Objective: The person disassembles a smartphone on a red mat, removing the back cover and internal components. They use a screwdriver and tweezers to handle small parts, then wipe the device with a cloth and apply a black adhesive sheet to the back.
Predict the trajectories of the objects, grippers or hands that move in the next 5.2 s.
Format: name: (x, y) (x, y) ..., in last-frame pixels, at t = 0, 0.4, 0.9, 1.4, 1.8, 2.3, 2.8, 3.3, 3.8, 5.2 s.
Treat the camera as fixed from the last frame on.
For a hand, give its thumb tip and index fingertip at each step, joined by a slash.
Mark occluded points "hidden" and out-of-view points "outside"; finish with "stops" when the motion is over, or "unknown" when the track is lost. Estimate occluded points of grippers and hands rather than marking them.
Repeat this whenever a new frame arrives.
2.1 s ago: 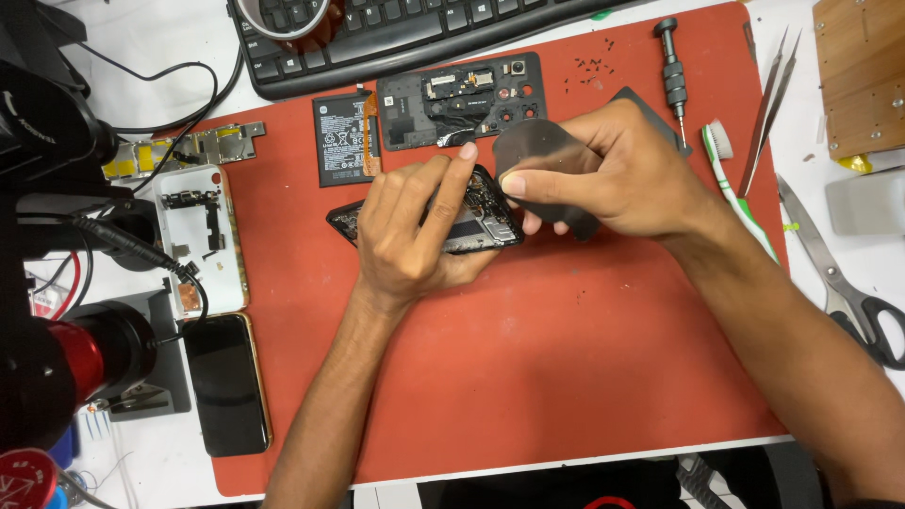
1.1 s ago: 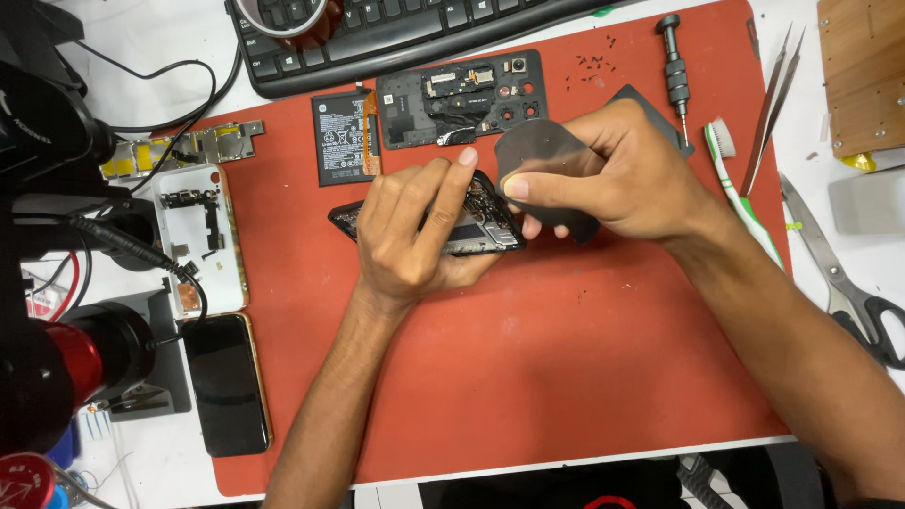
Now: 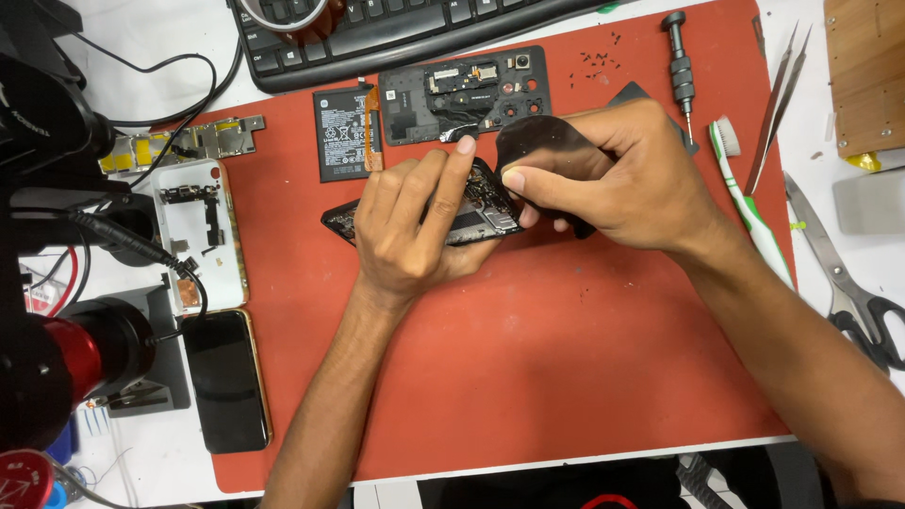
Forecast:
opened smartphone chassis: (421, 209) (421, 209) (419, 207) (416, 213) (419, 214) (438, 221) (445, 223) (442, 221) (437, 216) (464, 233)
thin shiny metal pry card: (550, 165) (549, 165) (546, 164) (532, 177) (531, 168) (558, 196) (560, 169) stops
metal tweezers: (776, 109) (776, 109) (776, 109) (776, 109) (776, 109) (776, 109) (782, 101) (785, 96) (706, 122) (751, 125)
left hand: (511, 207)/(464, 145) (511, 206)/(463, 144) (492, 193)/(462, 138) (502, 195)/(458, 132) (503, 191)/(457, 134) (496, 252)/(499, 152) (527, 261)/(510, 166) (523, 249)/(502, 164) (523, 241)/(486, 148) (537, 280)/(514, 172)
right hand: (506, 174)/(517, 192) (506, 176)/(514, 191) (505, 160)/(554, 194) (511, 160)/(515, 169) (513, 155)/(518, 168) (542, 210)/(556, 204) (702, 67)/(721, 83) (764, 102)/(789, 90) (660, 136)/(653, 46) (583, 193)/(599, 173)

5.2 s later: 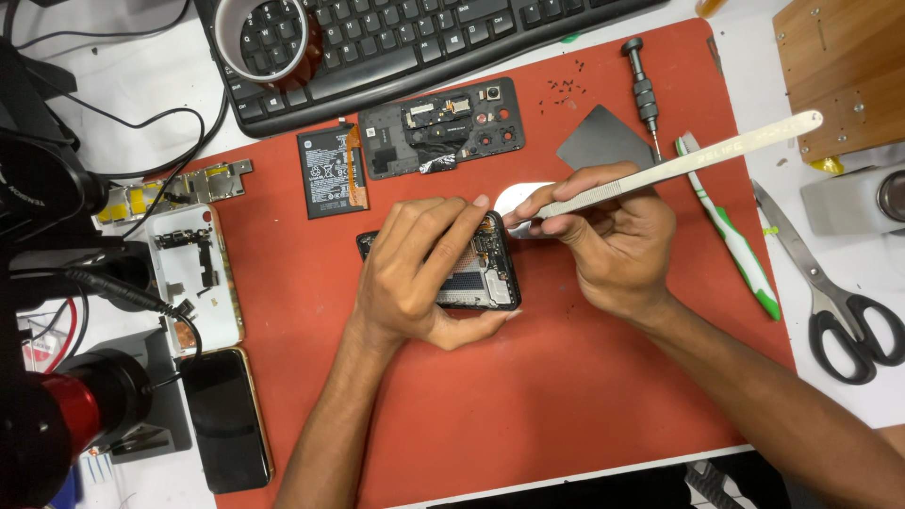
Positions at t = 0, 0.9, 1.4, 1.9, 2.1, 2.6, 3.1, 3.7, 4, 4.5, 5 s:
thin shiny metal pry card: (529, 198) (529, 198) (529, 198) (529, 198) (529, 198) (529, 198) (529, 198) (529, 198) (529, 198) (529, 198) (553, 220)
metal tweezers: (665, 171) (663, 182) (665, 198) (662, 194) (660, 195) (659, 190) (704, 161) (653, 92) (688, 81) stops
left hand: (515, 305)/(485, 203) (519, 309)/(485, 203) (520, 313)/(486, 208) (525, 314)/(487, 208) (525, 312)/(486, 210) (524, 311)/(488, 209) (524, 308)/(490, 205) (538, 297)/(510, 212) (531, 291)/(509, 209) (527, 289)/(504, 208) (505, 300)/(495, 217)
right hand: (551, 220)/(566, 199) (545, 224)/(559, 202) (533, 227)/(553, 216) (533, 223)/(551, 215) (533, 220)/(551, 212) (533, 217)/(547, 210) (586, 203)/(596, 189) (632, 123)/(651, 105) (680, 120)/(700, 121) (694, 112)/(721, 109) (563, 199)/(567, 164)

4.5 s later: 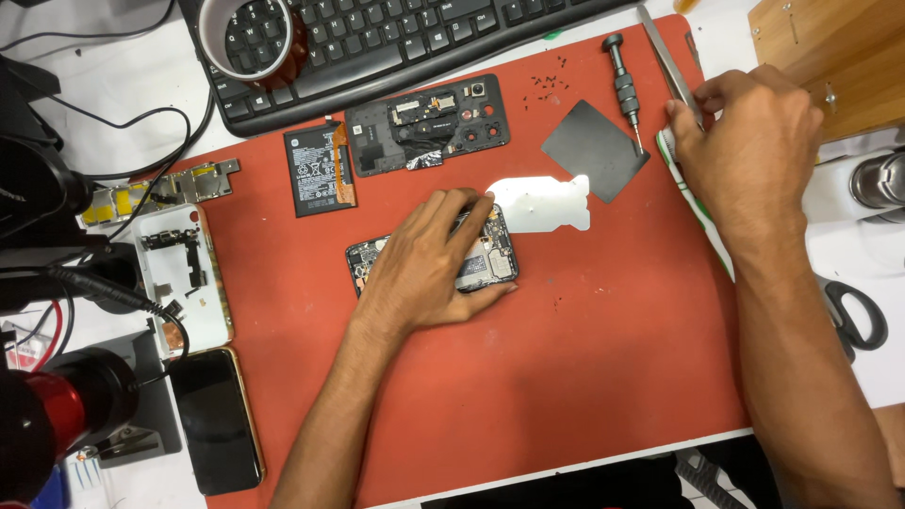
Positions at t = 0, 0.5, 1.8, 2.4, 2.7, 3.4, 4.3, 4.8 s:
opened smartphone chassis: (431, 260) (420, 268) (442, 279) (440, 275) (440, 274) (435, 275) stops
thin shiny metal pry card: (539, 204) (535, 206) (556, 292) (562, 283) (563, 280) (551, 275) (556, 268) (561, 261)
left hand: (515, 280)/(491, 200) (494, 291)/(482, 209) (497, 352)/(492, 253) (505, 323)/(498, 239) (504, 312)/(500, 236) (498, 327)/(492, 234) (504, 322)/(496, 232) (507, 309)/(499, 224)
right hand: (675, 105)/(701, 102) (548, 190)/(552, 156) (516, 275)/(526, 283) (525, 266)/(537, 266) (528, 259)/(538, 259) (519, 254)/(519, 259) (524, 251)/(525, 250) (523, 246)/(529, 247)

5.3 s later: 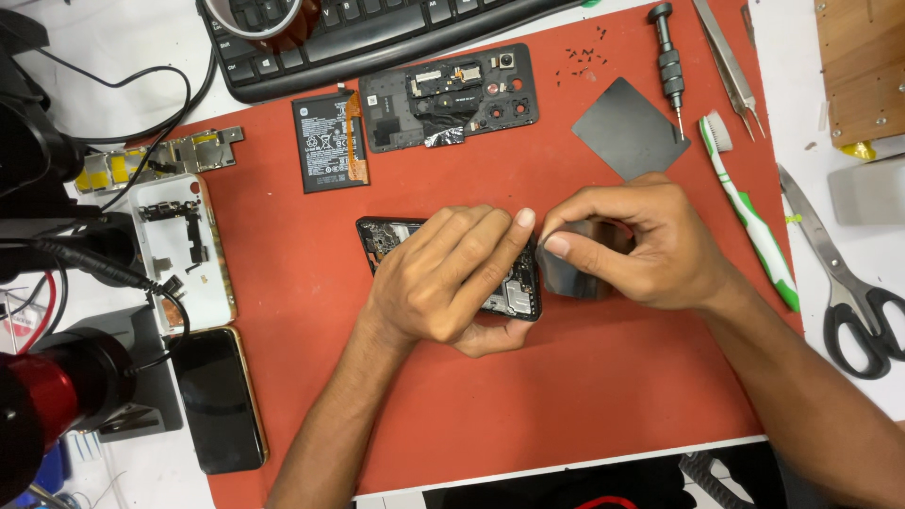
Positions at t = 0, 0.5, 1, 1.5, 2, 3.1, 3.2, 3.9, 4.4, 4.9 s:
thin shiny metal pry card: (584, 262) (584, 267) (589, 258) (593, 258) (591, 259) (592, 212) (592, 210) (585, 227) stops
left hand: (531, 316)/(524, 218) (530, 324)/(523, 225) (530, 329)/(529, 225) (531, 332)/(532, 226) (532, 323)/(530, 223) (537, 282)/(525, 192) (537, 277)/(523, 188) (537, 272)/(526, 196) (532, 286)/(528, 194) (535, 273)/(527, 194)
right hand: (548, 238)/(547, 243) (545, 244)/(537, 245) (560, 230)/(556, 236) (554, 243)/(558, 239) (551, 243)/(555, 242) (545, 212)/(547, 222) (542, 214)/(542, 216) (546, 227)/(545, 232) (548, 225)/(546, 235) (540, 228)/(542, 233)

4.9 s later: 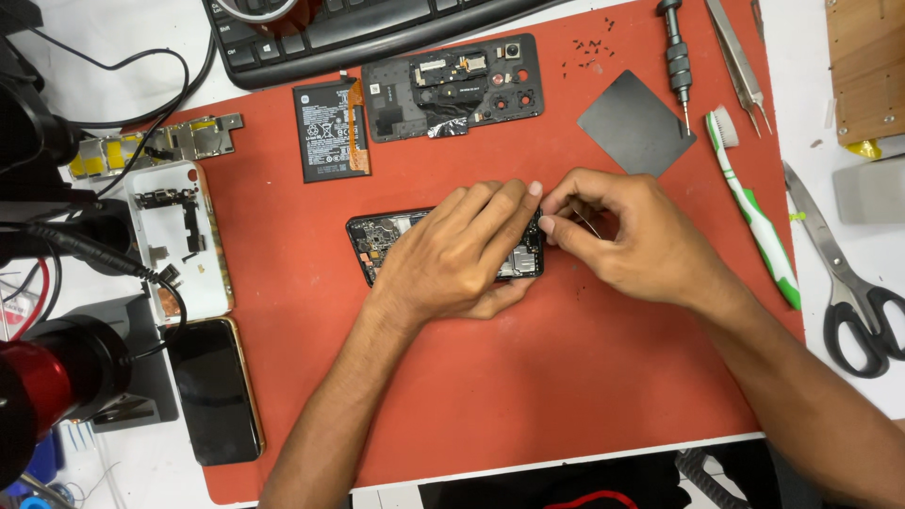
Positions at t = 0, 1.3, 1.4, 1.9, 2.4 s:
thin shiny metal pry card: (591, 219) (605, 207) (608, 205) (622, 212) (620, 218)
small black SIM tray: hidden (545, 220) (549, 217) (550, 205) (523, 234)
left hand: (540, 267)/(533, 186) (520, 271)/(518, 188) (520, 269)/(517, 190) (530, 285)/(515, 191) (531, 244)/(533, 230)
right hand: (545, 222)/(546, 227) (564, 220)/(559, 230) (572, 217)/(566, 228) (590, 190)/(575, 200) (564, 208)/(552, 227)

